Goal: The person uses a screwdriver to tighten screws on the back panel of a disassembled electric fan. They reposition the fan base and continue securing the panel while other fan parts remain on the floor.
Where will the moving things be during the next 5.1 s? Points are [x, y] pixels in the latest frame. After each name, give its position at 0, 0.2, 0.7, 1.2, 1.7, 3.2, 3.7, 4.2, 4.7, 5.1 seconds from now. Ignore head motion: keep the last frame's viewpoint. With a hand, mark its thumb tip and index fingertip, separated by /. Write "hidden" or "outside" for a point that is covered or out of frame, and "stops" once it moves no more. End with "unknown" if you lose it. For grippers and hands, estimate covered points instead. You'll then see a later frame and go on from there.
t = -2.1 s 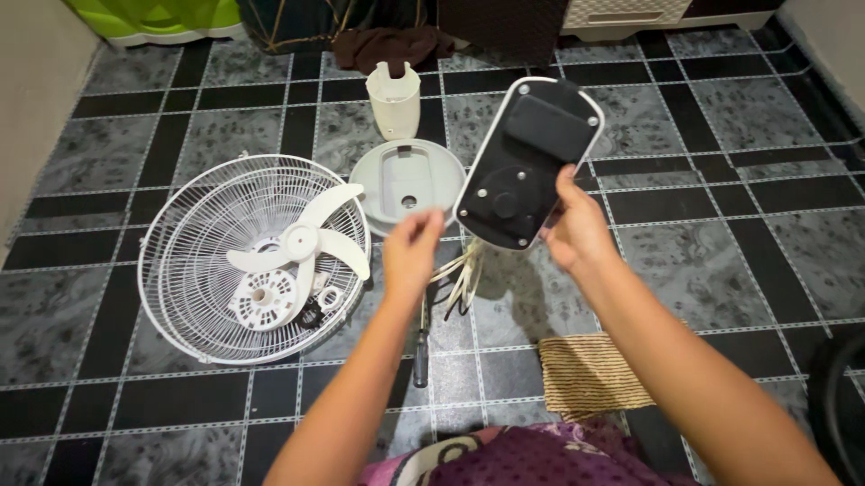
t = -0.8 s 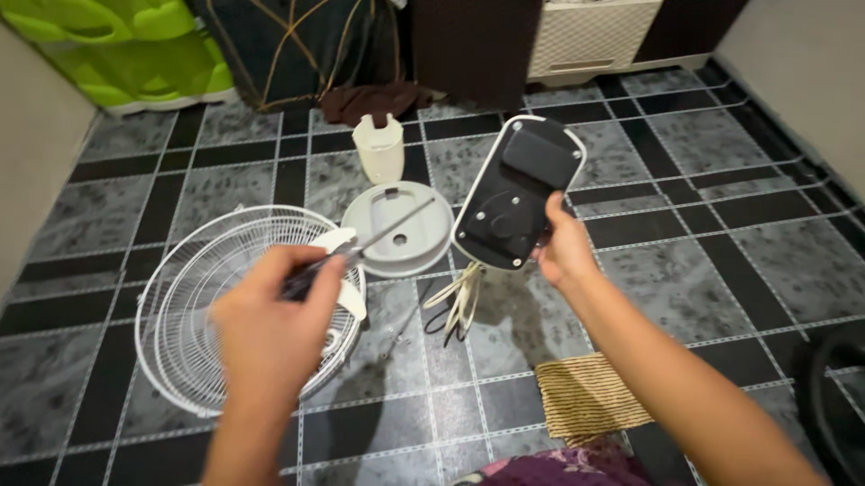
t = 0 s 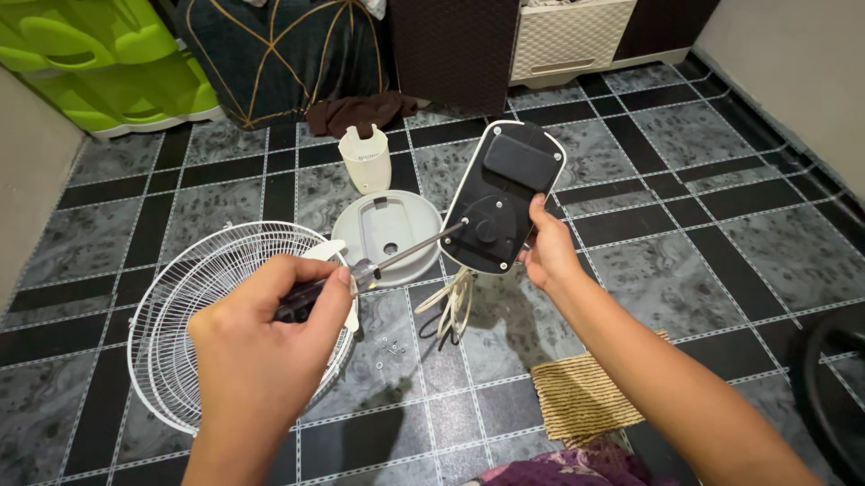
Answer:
black-handled screwdriver: [368, 271] [369, 271] [370, 269] [363, 266] [358, 267] hidden [449, 221] [442, 223] [474, 223] [493, 224]
left hand: [341, 273]/[330, 274] [341, 275]/[330, 275] [338, 275]/[327, 274] [320, 267]/[316, 270] [309, 267]/[305, 270] [429, 255]/[434, 227] [421, 231]/[411, 218] [418, 241]/[408, 227] [420, 259]/[427, 223] [412, 277]/[423, 261]

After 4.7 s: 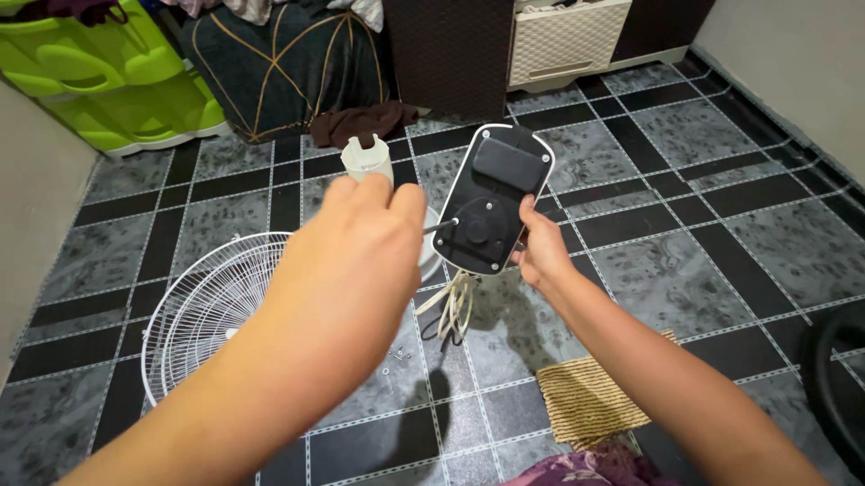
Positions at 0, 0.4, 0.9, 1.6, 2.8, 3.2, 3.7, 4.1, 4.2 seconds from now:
fan body with black back panel: [493, 200] [490, 201] [483, 201] [487, 206] [479, 211] stops
black-handled screwdriver: [424, 231] [446, 232] [441, 242] [408, 259] [412, 278] [434, 261] [428, 262] [411, 278] [436, 267]
left hand: [401, 266]/[405, 232] [396, 284]/[406, 268] [409, 290]/[403, 280] [405, 275]/[363, 284] [408, 316]/[382, 306] [409, 324]/[416, 282] [389, 307]/[386, 292] [395, 317]/[409, 277] [390, 350]/[415, 328]
right hand: [528, 196]/[505, 206] [522, 199]/[502, 211] [515, 200]/[497, 211] [518, 204]/[497, 214] [508, 211]/[491, 224] stops

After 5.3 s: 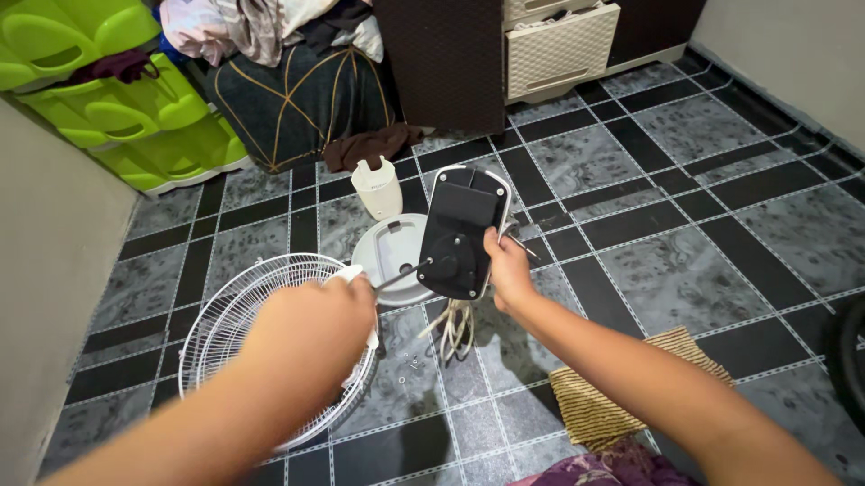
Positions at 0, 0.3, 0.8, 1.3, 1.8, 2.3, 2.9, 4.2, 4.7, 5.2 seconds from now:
fan body with black back panel: [464, 232] [465, 235] [469, 234] [474, 232] [464, 226] [463, 229] [458, 254] [468, 239] [463, 243] [463, 244]
black-handled screwdriver: [377, 288] [373, 290] [378, 295] [378, 300] [383, 303] [377, 305] [388, 323] [388, 308] [384, 309] [378, 304]
left hand: [352, 326]/[349, 281] [369, 289]/[337, 244] [376, 314]/[360, 265] [370, 335]/[363, 287] [355, 346]/[385, 295] [332, 362]/[340, 317] [357, 360]/[369, 336] [374, 358]/[379, 303] [342, 351]/[370, 299] [356, 335]/[363, 314]
right hand: [490, 227]/[476, 240] [490, 230]/[477, 245] [497, 228]/[484, 243] [500, 228]/[488, 247] [487, 226]/[476, 241] [484, 231]/[480, 252] [481, 251]/[480, 256] [490, 235]/[489, 249] stops

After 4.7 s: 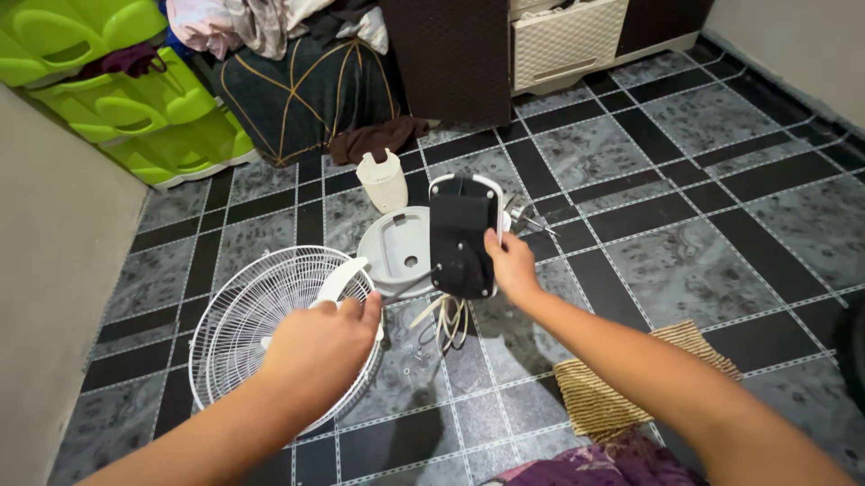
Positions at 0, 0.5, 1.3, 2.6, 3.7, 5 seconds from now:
fan body with black back panel: [465, 236] [465, 237] [468, 232] [492, 216] [486, 213] [482, 212]
black-handled screwdriver: [384, 302] [379, 298] [370, 299] [380, 314] [412, 369] [415, 365]
left hand: [343, 344]/[370, 292] [356, 328]/[363, 307] [353, 333]/[357, 292] [388, 339]/[375, 322] [428, 383]/[415, 369] [401, 311]/[401, 312]
right hand: [487, 234]/[489, 242] [488, 231]/[491, 245] [491, 227]/[491, 236] [519, 211]/[507, 230] [513, 213]/[502, 220] [509, 214]/[502, 223]

